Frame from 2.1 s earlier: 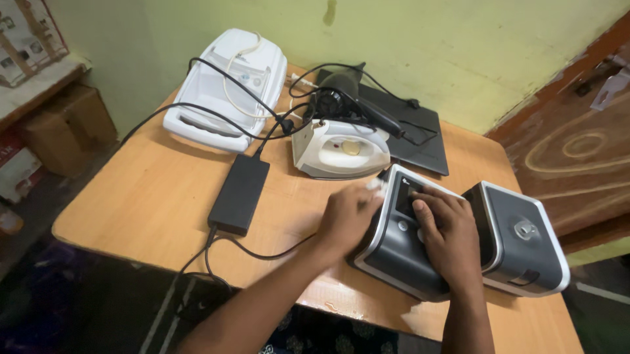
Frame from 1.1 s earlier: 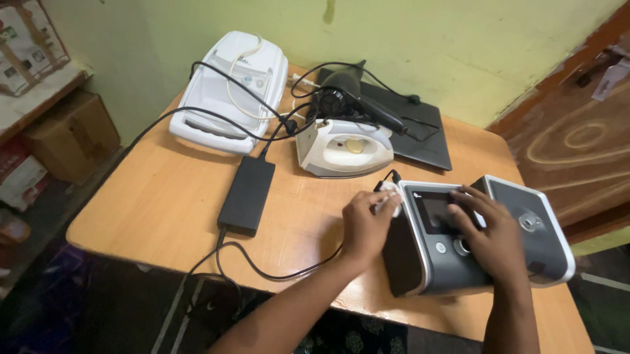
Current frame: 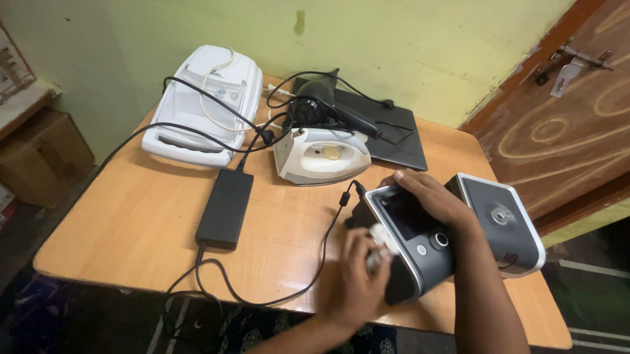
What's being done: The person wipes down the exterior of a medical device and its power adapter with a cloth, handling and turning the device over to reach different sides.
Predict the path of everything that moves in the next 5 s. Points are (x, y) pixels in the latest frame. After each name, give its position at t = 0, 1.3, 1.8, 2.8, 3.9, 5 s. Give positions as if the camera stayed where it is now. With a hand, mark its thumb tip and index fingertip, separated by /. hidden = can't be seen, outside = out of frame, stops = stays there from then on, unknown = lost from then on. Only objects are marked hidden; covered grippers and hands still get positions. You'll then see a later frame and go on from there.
grey and white CPAP machine with screen: (406, 241) (403, 236) (406, 236) (401, 230) (408, 221) (406, 234)
crumpled white cloth: (381, 242) (342, 198) (387, 184) (435, 213) (436, 272) (344, 216)
left hand: (386, 255)/(377, 246) (345, 206)/(341, 202) (396, 198)/(386, 190) (440, 227)/(442, 206) (426, 292)/(443, 266) (344, 216)/(345, 205)
right hand: (399, 173)/(389, 186) (392, 286)/(422, 242) (471, 257)/(449, 226) (453, 256)/(447, 226) (470, 249)/(451, 221) (480, 229)/(441, 216)

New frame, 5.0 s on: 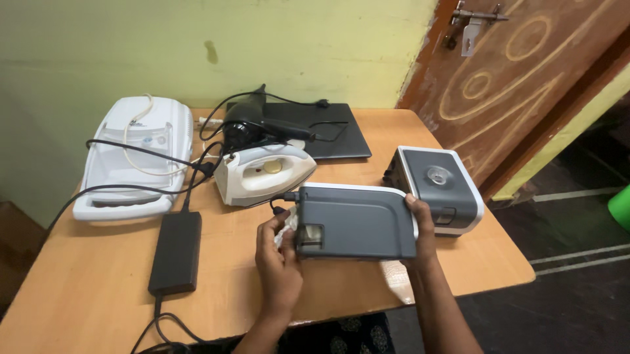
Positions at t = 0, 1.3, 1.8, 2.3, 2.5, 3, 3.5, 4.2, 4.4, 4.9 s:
grey and white CPAP machine with screen: (356, 222) (339, 221) (344, 220) (342, 225) (342, 225) (340, 221) (344, 209) (350, 210) (347, 207) (353, 204)
crumpled white cloth: (288, 225) (341, 184) (358, 175) (347, 201) (347, 190) (336, 208) (322, 224) (328, 225) (325, 225) (325, 221)
left hand: (287, 225)/(288, 214) (314, 202)/(295, 170) (324, 225)/(277, 159) (335, 212)/(324, 187) (315, 204)/(305, 197) (320, 210)/(312, 188) (345, 256)/(307, 184) (345, 255)/(298, 177) (341, 253)/(283, 175) (337, 252)/(287, 175)
right hand: (415, 197)/(384, 196) (346, 196)/(351, 182) (367, 176)/(370, 167) (355, 197)/(369, 185) (368, 179)/(379, 176) (342, 222)/(326, 193) (350, 241)/(326, 217) (341, 223)/(330, 214) stops

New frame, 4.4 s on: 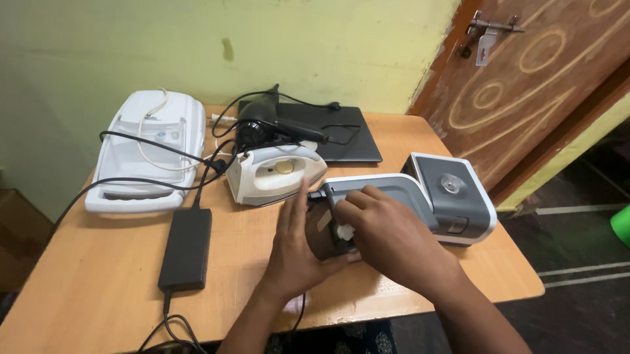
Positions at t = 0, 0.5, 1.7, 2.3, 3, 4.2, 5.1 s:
grey and white CPAP machine with screen: (366, 214) (370, 210) (359, 204) stops
crumpled white cloth: (345, 232) (343, 228) (339, 220) (337, 227) (338, 220) (347, 214) (348, 213)
left hand: (357, 261)/(301, 179) (352, 259)/(302, 178) (346, 251)/(310, 190) (346, 251)/(319, 194) (340, 253)/(294, 183) (338, 236)/(303, 184) (333, 237)/(315, 197)
right hand: (362, 232)/(346, 223) (361, 234)/(345, 222) (367, 226)/(342, 206) (338, 241)/(338, 211) (346, 226)/(349, 215) (336, 246)/(331, 218) (323, 237)/(326, 211)

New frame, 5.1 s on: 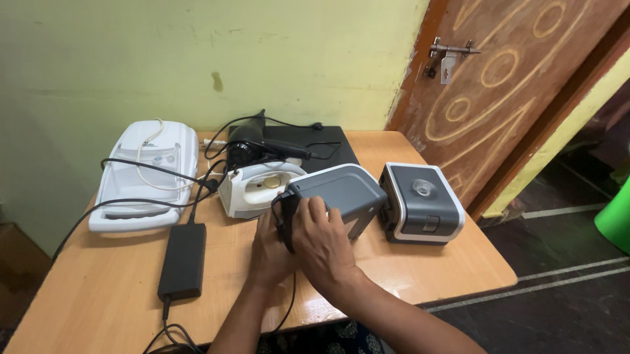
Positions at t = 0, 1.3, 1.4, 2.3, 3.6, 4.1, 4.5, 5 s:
crumpled white cloth: (326, 214) (318, 220) (344, 195) (330, 234) hidden hidden (352, 224) (338, 202)
left hand: (314, 237)/(297, 203) (324, 247)/(290, 197) (326, 251)/(282, 194) (325, 259)/(285, 196) stops
right hand: (305, 237)/(306, 214) (318, 217)/(322, 211) (344, 198)/(347, 195) (327, 244)/(330, 234) (346, 248)/(336, 230) (342, 251)/(330, 237) (345, 236)/(343, 228) (332, 236)/(327, 207)

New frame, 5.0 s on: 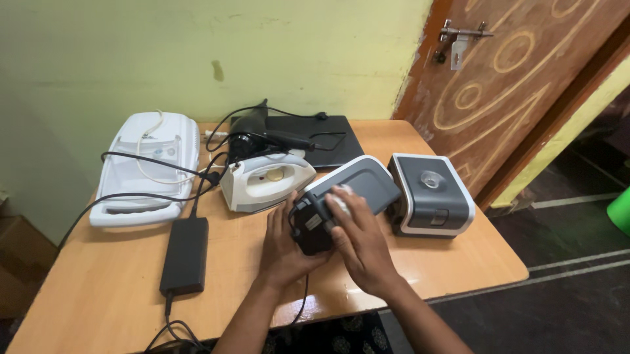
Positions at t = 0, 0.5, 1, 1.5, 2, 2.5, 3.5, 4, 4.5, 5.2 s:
grey and white CPAP machine with screen: (345, 202) (344, 197) (340, 201) (343, 202) (341, 201) (341, 221) stops
crumpled white cloth: (342, 197) (310, 180) (406, 186) (354, 247) (382, 239) (390, 233) (320, 279) (333, 265) (322, 276) (282, 272)
black power adapter cable: (306, 292) (306, 292) (306, 292) (306, 292) (306, 292) (306, 292) (306, 292) (306, 292) (328, 270) (307, 317)
left hand: (332, 251)/(290, 192) (332, 252)/(291, 192) (331, 250)/(289, 190) (334, 249)/(292, 190) (330, 252)/(287, 191) (319, 257)/(322, 217) (331, 307)/(325, 255) (325, 278)/(326, 246) (315, 285)/(314, 266) (278, 265)/(280, 261)
right hand: (336, 232)/(331, 201) (299, 227)/(298, 182) (371, 189)/(392, 169) (357, 261)/(352, 237) (372, 240)/(380, 234) (379, 230)/(389, 214) (332, 282)/(341, 267) (344, 268)/(337, 237) (340, 269)/(336, 238) (326, 271)/(322, 263)

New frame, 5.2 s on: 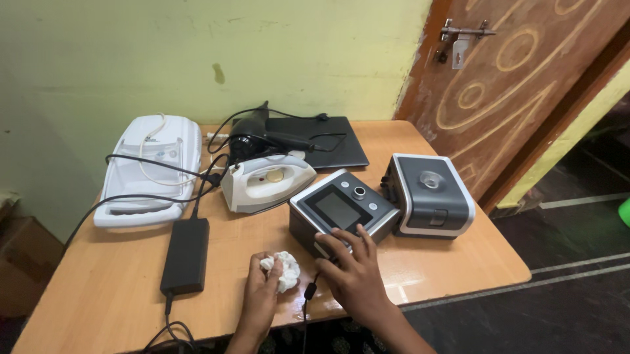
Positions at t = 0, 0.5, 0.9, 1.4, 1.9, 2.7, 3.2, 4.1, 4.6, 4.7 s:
grey and white CPAP machine with screen: (344, 216) (337, 208) stops
crumpled white cloth: (282, 269) (274, 240) (255, 224) (234, 252) (216, 254) (217, 237) (234, 257) (203, 232) (203, 230) (200, 235)
black power adapter cable: (305, 313) (274, 295) (255, 278) (235, 293) (212, 312) (235, 311) (231, 310) (222, 198) (229, 199) (239, 189)
left hand: (278, 262)/(280, 259) (280, 242)/(273, 229) (249, 233)/(259, 216) (236, 246)/(247, 258) (226, 252)/(220, 222) (246, 241)/(231, 211) (239, 254)/(243, 267) (209, 229)/(209, 244) stops
right hand: (325, 269)/(321, 260) (289, 241)/(290, 220) (261, 235)/(275, 213) (254, 232)/(268, 231) (248, 241)/(242, 236) (253, 242)/(243, 227) (256, 241)/(245, 235) (268, 185)/(255, 158) (283, 166)/(273, 159) (300, 147)/(292, 142)

